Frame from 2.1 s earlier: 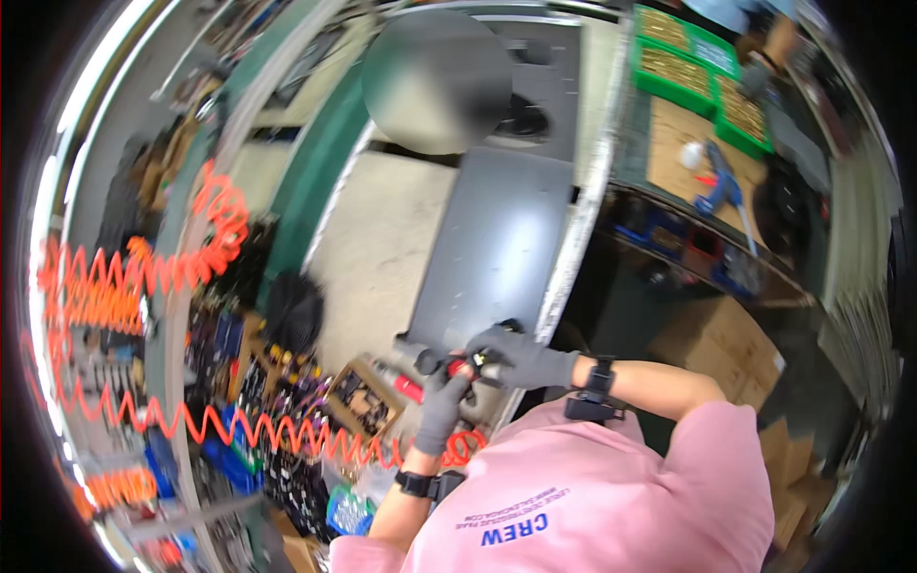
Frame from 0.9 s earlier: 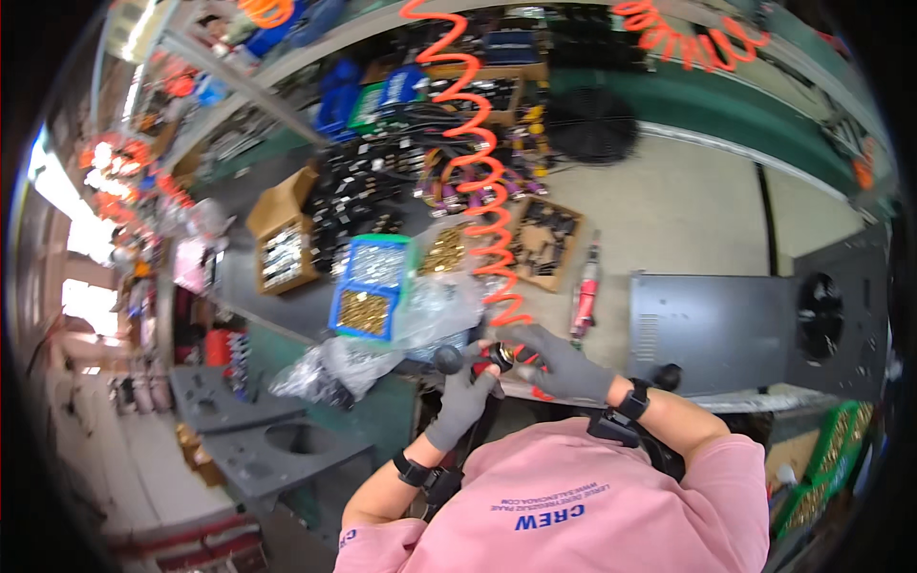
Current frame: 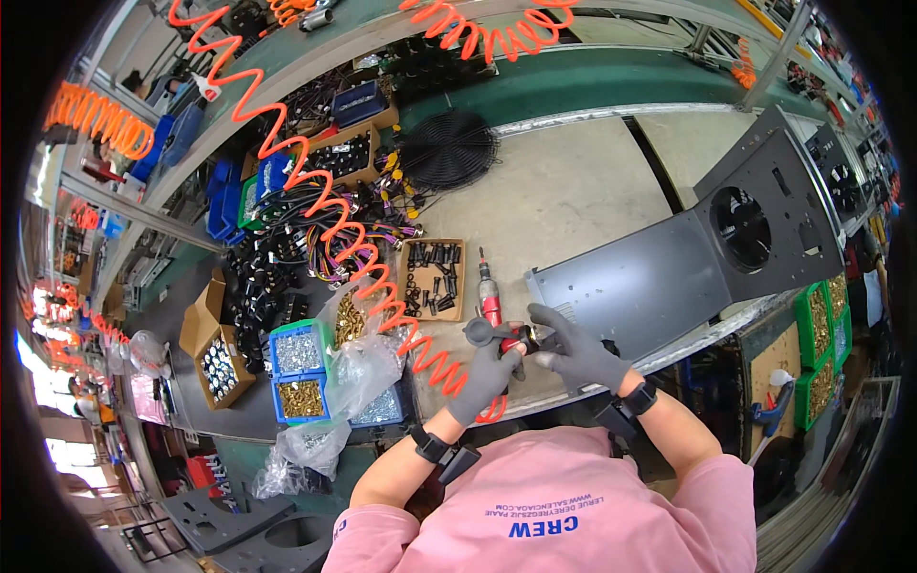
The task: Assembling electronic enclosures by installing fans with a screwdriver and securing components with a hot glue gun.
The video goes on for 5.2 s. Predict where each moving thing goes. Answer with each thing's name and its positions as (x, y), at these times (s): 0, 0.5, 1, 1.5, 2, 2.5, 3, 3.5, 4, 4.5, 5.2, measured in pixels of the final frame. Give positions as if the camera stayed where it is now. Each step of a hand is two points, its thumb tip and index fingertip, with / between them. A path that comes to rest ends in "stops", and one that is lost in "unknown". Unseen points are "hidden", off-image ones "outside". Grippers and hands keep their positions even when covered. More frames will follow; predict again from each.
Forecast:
red socket connector with black cap: (509, 341) (527, 334) (540, 337) (514, 318) (501, 305) (511, 299) (516, 295) (523, 292) (538, 285) stops
black plastic collar: (527, 340) (550, 331) (561, 330) (564, 308) (532, 299) (536, 294) (535, 295) (545, 290) (562, 284) (545, 288) (548, 283)
silver metal nut: hidden (556, 343) (566, 341) (568, 326) (535, 307) hidden hidden hidden hidden hidden hidden
left hand: (521, 346)/(520, 327) (537, 340)/(536, 328) (545, 335)/(548, 329) (527, 318)/(527, 314) (512, 307)/(518, 305) (524, 302)/(502, 299) (537, 307)/(517, 297) (551, 306)/(520, 292) (561, 301)/(538, 304) (552, 306)/(530, 300) (554, 302)/(531, 296)
right hand: (536, 348)/(535, 315) (555, 334)/(549, 315) (562, 341)/(554, 318) (564, 321)/(560, 296) (536, 302)/(530, 290) (537, 294)/(534, 287) (537, 294)/(532, 290) (544, 288)/(540, 288) (554, 276)/(553, 280) (552, 286)/(546, 276) (552, 286)/(547, 271)

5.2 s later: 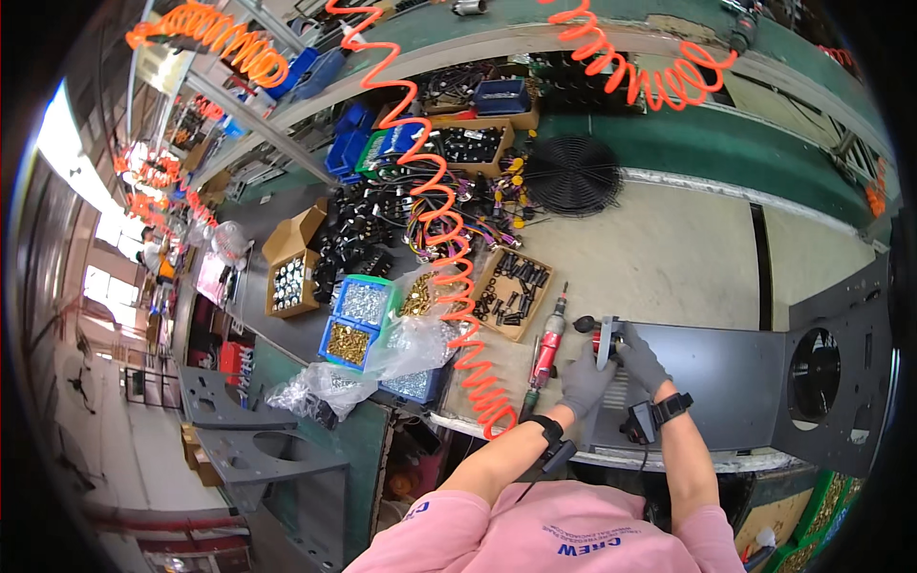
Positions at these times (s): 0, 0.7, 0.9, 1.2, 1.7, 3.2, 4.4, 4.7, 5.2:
right hand: (617, 346)/(620, 329) (615, 345)/(612, 333) (613, 347)/(614, 333) (613, 346)/(613, 334) (614, 339)/(611, 350) (611, 348)/(610, 333) (631, 334)/(622, 330) (617, 351)/(623, 333) (620, 343)/(618, 337)

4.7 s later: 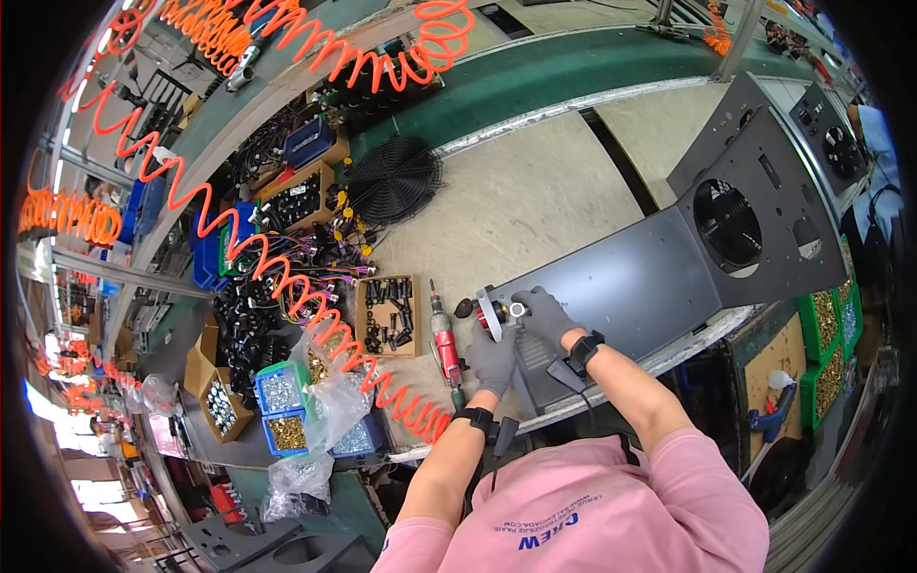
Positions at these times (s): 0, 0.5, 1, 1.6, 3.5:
right hand: (517, 313)/(514, 294) (516, 305)/(511, 300) (507, 312)/(502, 299) (510, 309)/(505, 296) (566, 373)/(559, 339)

